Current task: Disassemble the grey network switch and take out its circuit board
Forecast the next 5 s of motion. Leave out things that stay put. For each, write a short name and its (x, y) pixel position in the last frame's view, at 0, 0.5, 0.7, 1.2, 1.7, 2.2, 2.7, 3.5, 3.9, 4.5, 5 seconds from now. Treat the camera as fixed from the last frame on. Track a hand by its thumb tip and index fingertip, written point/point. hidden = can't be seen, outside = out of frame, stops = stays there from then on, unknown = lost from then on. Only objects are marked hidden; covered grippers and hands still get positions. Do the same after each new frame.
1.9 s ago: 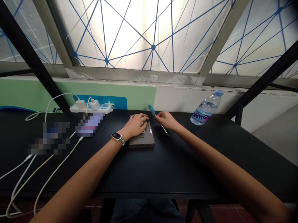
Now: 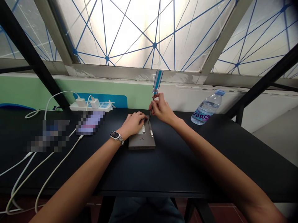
blue-handled screwdriver: (155, 94) (154, 95) (152, 94) stops
left hand: (143, 120)/(148, 120) (143, 119)/(147, 120) (142, 118)/(146, 118) (141, 117)/(144, 117) (138, 117)/(141, 117) (141, 116)/(144, 116) (151, 113)/(150, 116) (155, 112)/(151, 115) (150, 113)/(149, 114) (153, 113)/(152, 115) (152, 113)/(152, 112)
right hand: (151, 102)/(153, 100) (147, 103)/(153, 104) (147, 102)/(151, 106) (148, 102)/(146, 104) (145, 103)/(150, 105) (144, 102)/(144, 104) (146, 101)/(144, 103) (145, 104)/(147, 107) (145, 104)/(148, 105) (145, 102)/(151, 105) (144, 102)/(145, 106)

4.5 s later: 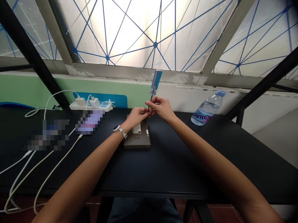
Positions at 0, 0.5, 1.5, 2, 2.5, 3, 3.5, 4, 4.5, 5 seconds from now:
blue-handled screwdriver: (152, 94) (150, 95) (149, 94) (150, 95) (149, 95) (153, 93) (167, 112) (168, 116) (168, 117) (164, 117)
left hand: (153, 113)/(152, 115) (152, 113)/(152, 112) (150, 113)/(149, 113) (152, 114)/(152, 116) (150, 115)/(146, 116) (145, 117)/(143, 116) (141, 126)/(141, 124) (141, 124)/(141, 125) (141, 123)/(141, 123) (141, 121)/(141, 122)
right hand: (144, 102)/(151, 105) (144, 102)/(145, 106) (147, 104)/(145, 103) (144, 105)/(149, 106) (145, 106)/(145, 106) (148, 104)/(147, 105) (159, 114)/(164, 112) (159, 116)/(165, 115) (160, 117)/(165, 117) (159, 117)/(161, 118)

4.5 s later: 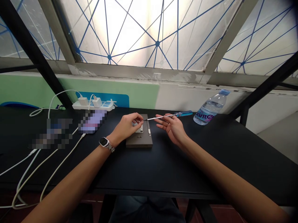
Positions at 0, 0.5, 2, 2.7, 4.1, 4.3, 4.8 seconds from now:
blue-handled screwdriver: (171, 116) (167, 116) (164, 119) (164, 126) (167, 130) stops
grey network switch body with circuit board: (139, 131) (139, 131) (139, 131) (145, 132) (144, 116) (138, 125) (148, 128)
grey metal switch cover: hidden hidden hidden hidden (143, 107) (139, 121) (149, 127)
left hand: (143, 122)/(143, 122) (144, 121)/(144, 121) (138, 122)/(137, 115) (142, 122)/(141, 115) (130, 109)/(139, 126) (133, 112)/(142, 124) (143, 119)/(143, 116)
right hand: (162, 116)/(167, 116) (162, 116)/(164, 118) (160, 119)/(161, 118) (164, 128)/(166, 127) (157, 128)/(157, 118) (158, 129)/(156, 122) (156, 122)/(155, 124)

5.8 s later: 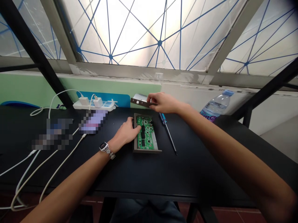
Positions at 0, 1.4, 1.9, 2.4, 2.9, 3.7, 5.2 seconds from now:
blue-handled screwdriver: (167, 130) (168, 129) (161, 96) (155, 97) stops
grey network switch body with circuit board: (146, 134) (144, 138) (143, 141) stops
grey metal switch cover: (143, 101) (141, 111) stops
left hand: (139, 126)/(135, 121) (148, 121)/(154, 121) (146, 117)/(152, 118) (150, 117)/(151, 117) (149, 118)/(150, 118) (150, 117)/(151, 118) (150, 115)/(152, 116)
right hand: (152, 108)/(149, 104) (157, 125)/(165, 123) (157, 90)/(161, 87) (150, 91)/(156, 86) (149, 93)/(154, 89) (148, 95)/(158, 101) (149, 96)/(158, 102)

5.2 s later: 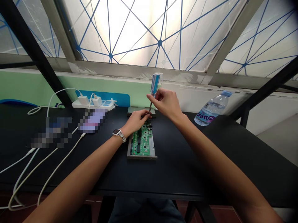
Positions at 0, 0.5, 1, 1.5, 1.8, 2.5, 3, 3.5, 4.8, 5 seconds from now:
right hand: (148, 95)/(157, 101) (152, 97)/(156, 101) (147, 97)/(157, 101) (148, 97)/(148, 100) (147, 102)/(149, 101) (147, 105)/(147, 104) (148, 105)/(150, 107) (147, 106)/(147, 106) (146, 106)/(150, 107) (147, 105)/(151, 106)

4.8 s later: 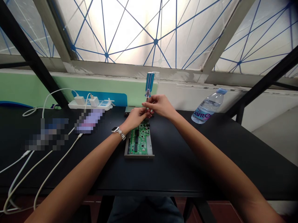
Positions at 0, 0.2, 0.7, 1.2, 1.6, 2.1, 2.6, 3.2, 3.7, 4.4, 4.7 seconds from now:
blue-handled screwdriver: (148, 97) (148, 96) (148, 96) (147, 96) (149, 96) (165, 99) (172, 117) (172, 118) (172, 119) (174, 120) (171, 121)
left hand: (152, 113)/(152, 115) (150, 114)/(150, 114) (150, 113)/(150, 113) (149, 115)/(148, 115) (148, 114)/(147, 115) (140, 123)/(140, 120) (142, 128)/(142, 128) (142, 128)/(143, 129) (141, 127)/(143, 128) (130, 118)/(130, 119) (109, 120)/(109, 121)
right hand: (143, 105)/(147, 106) (144, 104)/(148, 105) (145, 105)/(143, 105) (145, 104)/(147, 105) (145, 105)/(146, 108) (157, 103)/(156, 105) (163, 118)/(167, 117) (163, 119)/(167, 119) (163, 119)/(167, 119) (167, 117)/(167, 119) (162, 119)/(165, 122)

